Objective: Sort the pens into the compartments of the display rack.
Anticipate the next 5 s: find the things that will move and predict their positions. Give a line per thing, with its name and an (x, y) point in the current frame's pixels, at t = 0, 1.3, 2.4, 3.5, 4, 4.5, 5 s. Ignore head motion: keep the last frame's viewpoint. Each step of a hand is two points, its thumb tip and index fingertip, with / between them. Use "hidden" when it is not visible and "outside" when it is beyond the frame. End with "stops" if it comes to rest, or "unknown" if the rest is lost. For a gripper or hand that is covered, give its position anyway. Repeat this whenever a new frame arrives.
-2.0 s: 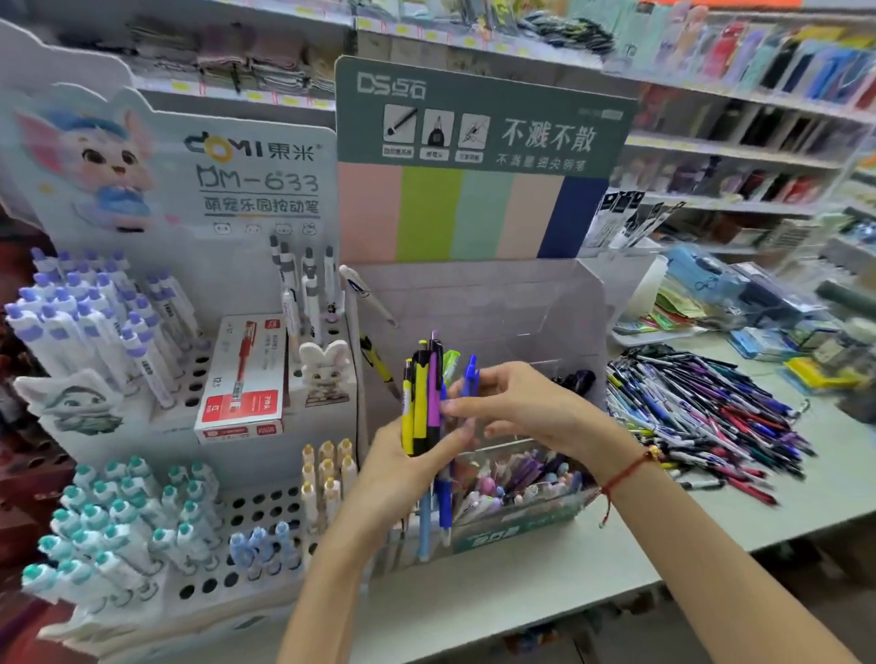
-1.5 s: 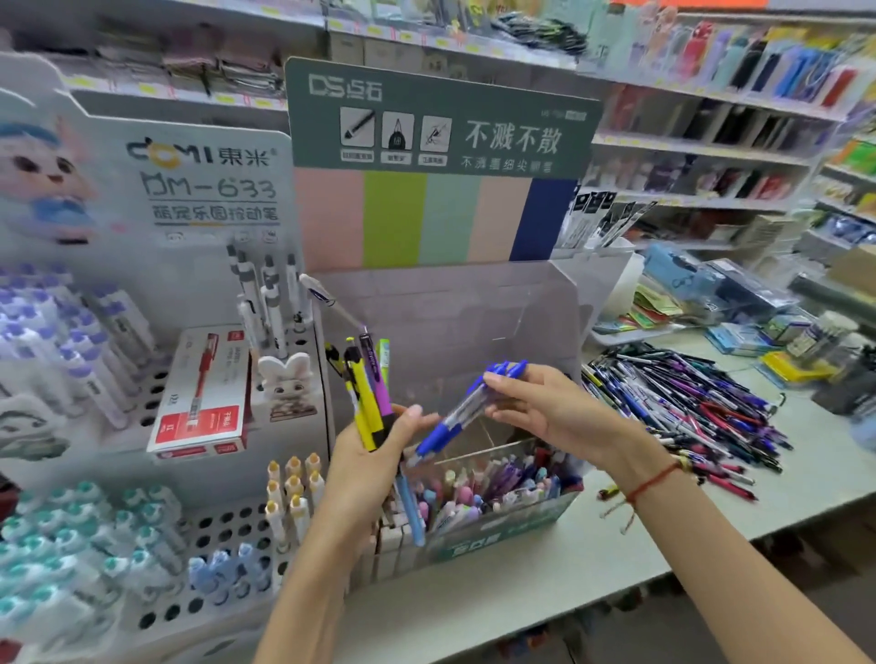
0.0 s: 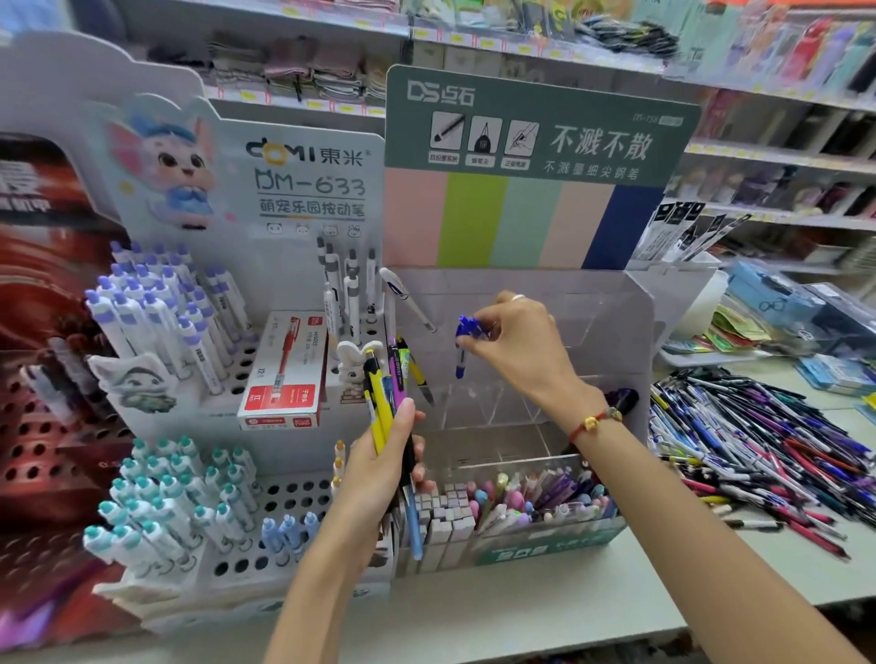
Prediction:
bunch of assorted pens: (389, 408) (493, 420) (385, 376) (427, 385) (449, 404) (460, 400) (435, 409)
lime green pen: (405, 370) (524, 383) (456, 279) stops
light blue pen: (412, 518) (504, 527) (432, 411) (606, 336) (529, 361) (490, 345) (490, 345)
pair of yellow and black pens: hidden hidden hidden hidden (465, 414) (481, 423) (454, 426)
purple and black pen: (397, 383) (506, 411) (387, 362) (435, 360) (448, 381) (467, 387) (431, 380)
yellow and black pen: hidden hidden hidden hidden hidden (452, 396) (421, 386)
left hand: (411, 395)/(430, 411) (524, 432)/(524, 453) (427, 372)/(435, 366) (442, 362)/(463, 386) (467, 389)/(484, 393) (474, 394)/(488, 387) (442, 372)/(469, 393)
right hand: (459, 331)/(464, 322) (514, 383)/(500, 393) (442, 258)/(461, 252) (653, 295)/(644, 297) (505, 326)/(542, 342) (486, 352)/(475, 378) (436, 374)/(431, 384)

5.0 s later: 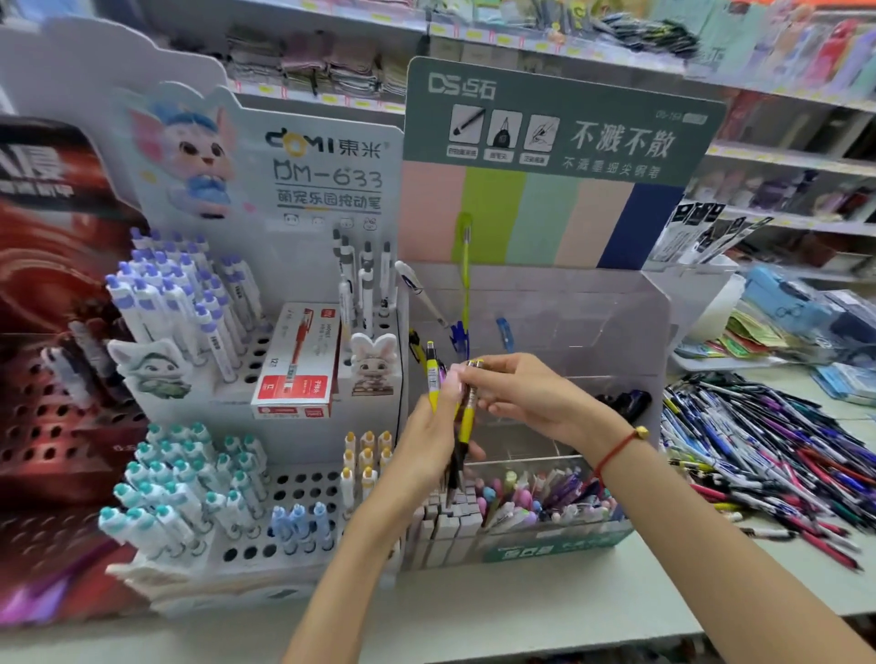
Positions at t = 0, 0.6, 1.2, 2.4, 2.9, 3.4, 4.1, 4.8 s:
bunch of assorted pens: (446, 404) (442, 380) (399, 392) hidden hidden hidden hidden hidden
pair of yellow and black pens: (465, 422) (462, 412) (435, 357) (421, 364) stops
purple and black pen: (443, 375) (450, 366) (408, 385) (375, 392) (474, 395) (418, 436) (425, 448) (425, 448)
yellow and black pen: (433, 381) (438, 370) (394, 381) hidden (441, 380) (449, 373) stops
bunch of white, blue and yellow pens: hidden hidden hidden hidden hidden hidden (758, 448) (638, 428)
left hand: (454, 367)/(481, 389) (445, 377)/(468, 392) (406, 392)/(421, 402) (379, 384)/(387, 373) (432, 430)/(433, 384) (409, 439)/(408, 382) (783, 511)/(784, 496) (655, 422)/(615, 423)
right hand: (449, 369)/(443, 379) (462, 367)/(458, 373) (415, 333)/(426, 313) (427, 346)/(423, 322) (469, 387)/(468, 372) (425, 440)/(425, 414) (844, 578)/(822, 567) (737, 494)/(720, 457)

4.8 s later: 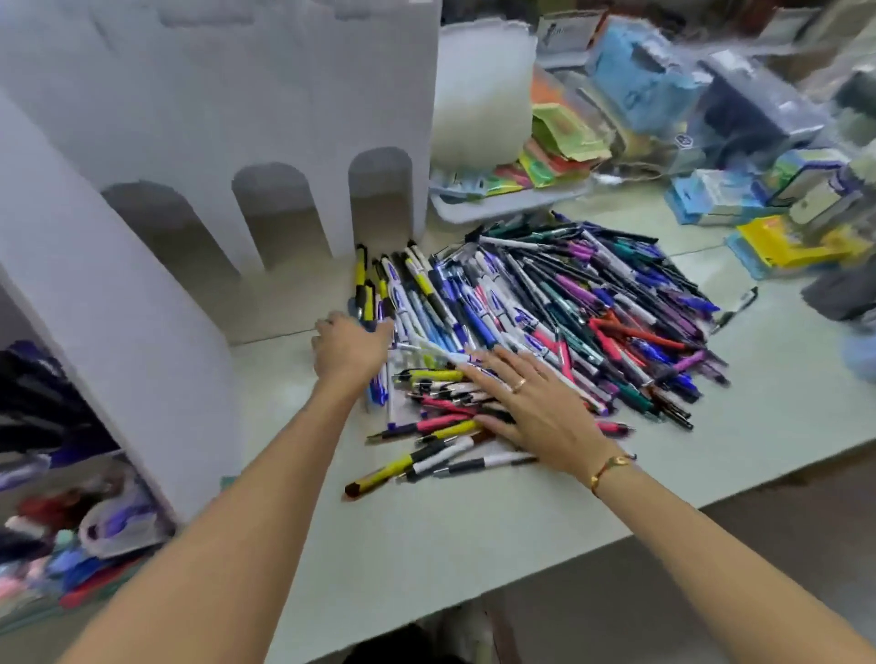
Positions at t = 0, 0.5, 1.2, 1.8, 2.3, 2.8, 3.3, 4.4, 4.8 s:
bunch of white, blue and yellow pens: (372, 329) (362, 353) (399, 382) (390, 463) outside outside outside outside outside
pair of yellow and black pens: hidden hidden (402, 258) (454, 309) outside hidden outside outside hidden
yellow and black pen: hidden hidden (381, 303) (413, 356) outside hidden hidden outside outside
white pens with blue markings: hidden hidden (401, 456) (355, 528) outside outside outside outside outside
light blue pen: hidden hidden (422, 448) (383, 570) outside hidden hidden hidden hidden
clear pen with dark blue cap: hidden (360, 409) (359, 464) (358, 572) outside hidden hidden hidden outside
left hand: (387, 317)/(342, 326) (387, 337)/(357, 346) (424, 319)/(433, 334) (485, 383)/(478, 410) outside/(17, 531) unknown
right hand: (474, 412)/(466, 357) (470, 391)/(474, 343) (453, 249)/(438, 271) (422, 256)/(440, 297) outside unknown

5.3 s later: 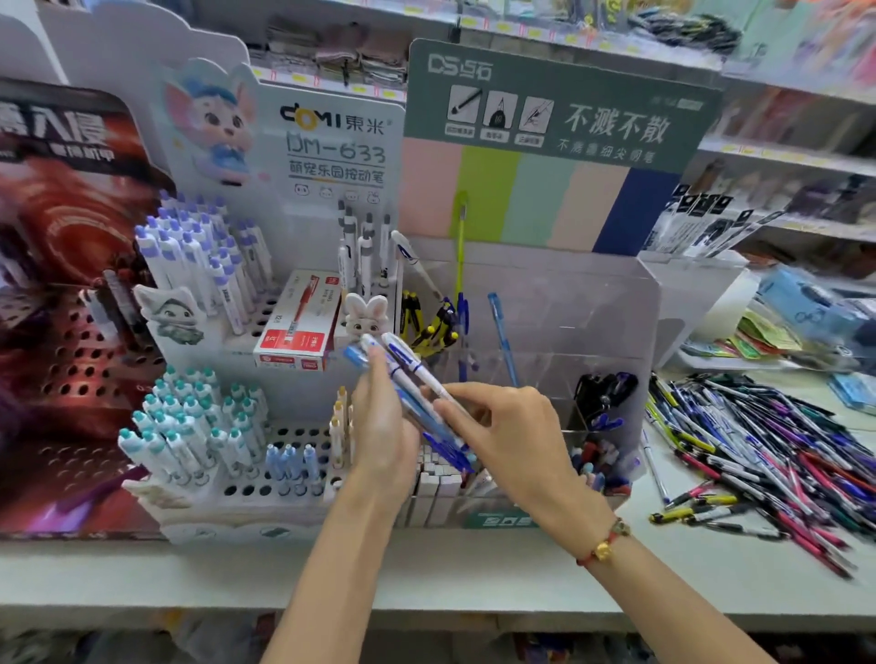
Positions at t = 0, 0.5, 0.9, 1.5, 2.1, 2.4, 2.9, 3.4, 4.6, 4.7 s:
bunch of white, blue and yellow pens: (413, 400) (448, 433) (425, 395) (356, 393) (382, 400) (436, 423) hidden hidden hidden hidden
white pens with blue markings: (422, 376) (460, 430) (447, 376) (467, 196) (418, 253) stops
light blue pen: (404, 394) (444, 405) (421, 376) (356, 389) (382, 391) (451, 362) (533, 321) (504, 334) stops
clear pen with dark blue cap: (435, 438) (430, 474) (403, 449) (371, 425) (386, 439) (432, 461) (422, 410) (447, 396) (457, 323) (457, 323)
left hand: (381, 344)/(409, 342) (475, 375)/(491, 395) (446, 333)/(468, 353) (332, 325)/(351, 315) (386, 352)/(383, 349) (473, 386)/(468, 391) (372, 353)/(404, 381) (404, 397)/(423, 407) (562, 392)/(568, 356) (651, 412)/(654, 380)
right hand: (433, 401)/(431, 380) (456, 350)/(449, 381) (444, 310)/(444, 336) (508, 136)/(496, 156) (411, 221)/(421, 179) (438, 348)/(435, 359) (532, 284)/(539, 299) (498, 358)/(469, 370) (616, 426)/(605, 408) (694, 485)/(678, 475)

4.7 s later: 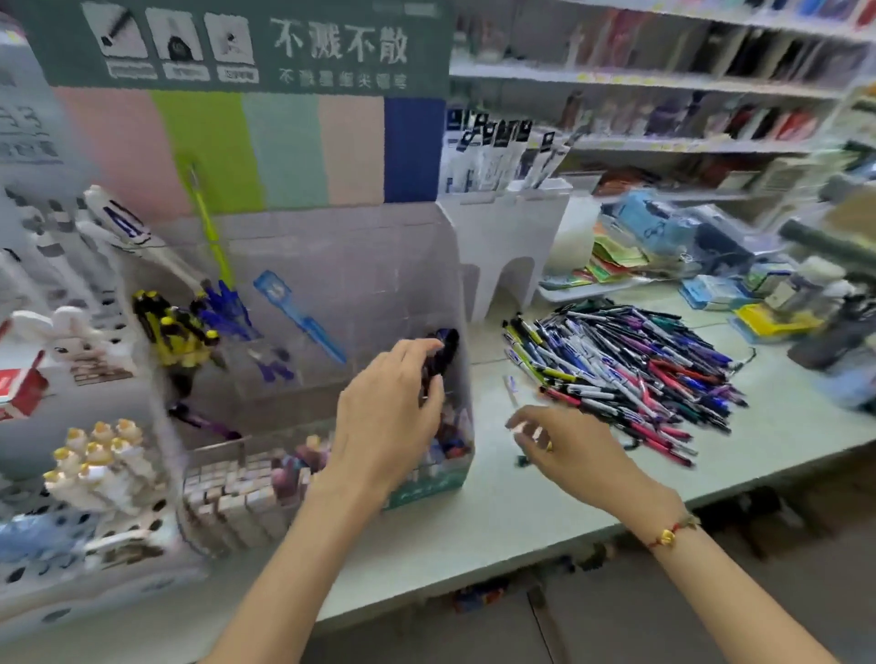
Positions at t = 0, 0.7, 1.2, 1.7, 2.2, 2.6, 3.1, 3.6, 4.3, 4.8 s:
bunch of black, white, pink and yellow pens: hidden (568, 433) (573, 426) (555, 424) (527, 414) (542, 386) (564, 373) (550, 343) (593, 351) (401, 401)
yellow and black pen: hidden hidden hidden hidden (567, 398) (575, 358) (609, 328) (643, 304) (638, 285) (501, 310)
yellow and black pen: hidden (568, 434) (579, 423) (564, 423) (537, 452) (558, 400) (569, 396) (564, 353) (622, 396) (445, 450)
white pens with black grips: hidden hidden hidden hidden hidden hidden (612, 363) (669, 340) (643, 329) (489, 378)
left hand: (442, 371)/(445, 335) (577, 441)/(515, 399) (592, 442)/(539, 398) (541, 426)/(532, 413) (527, 402)/(530, 413) (541, 375)/(549, 377) (562, 335)/(575, 357) (544, 323)/(554, 333) (592, 307)/(600, 335) (404, 353)/(411, 379)
right hand: (517, 430)/(506, 423) (597, 450)/(603, 415) (605, 429)/(598, 400) (612, 442)/(601, 418) (616, 404)/(596, 399) (600, 376)/(597, 375) (606, 359)/(604, 368) (660, 333)/(654, 345) (632, 324)/(640, 344) (471, 363)/(451, 402)

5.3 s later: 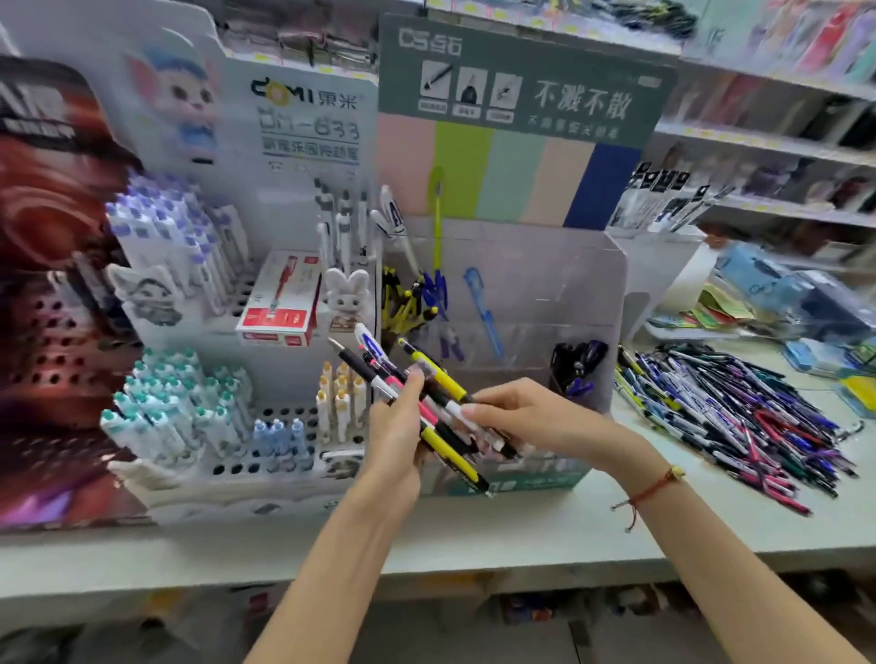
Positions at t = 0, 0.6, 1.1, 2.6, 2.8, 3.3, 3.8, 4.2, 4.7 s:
bunch of black, white, pink and yellow pens: (408, 404) (346, 392) (340, 388) (312, 367) (321, 367) (366, 372) (384, 365) (332, 384) (333, 417)
yellow and black pen: (438, 374) (464, 277) (420, 295) (398, 305) hidden hidden hidden hidden hidden
yellow and black pen: (452, 456) (388, 425) (376, 425) (407, 297) (397, 304) hidden hidden hidden hidden
white pens with black grips: (465, 418) (403, 387) (395, 384) (380, 356) (388, 357) (417, 365) (463, 347) (522, 343) (472, 382)
left hand: (422, 365)/(437, 375) (347, 357)/(360, 355) (338, 356)/(353, 353) (314, 338)/(335, 329) (321, 340)/(341, 326) (376, 344)/(388, 328) (404, 339)/(419, 328) (355, 351)/(366, 344) (351, 381)/(365, 379)
right hand: (451, 403)/(465, 438) (422, 280)/(424, 294) (419, 278)/(424, 264) (407, 274)/(409, 267) (413, 279)/(412, 277) (437, 337)/(447, 372) (473, 351)/(470, 342) (542, 342)/(541, 334) (468, 383)/(474, 370)

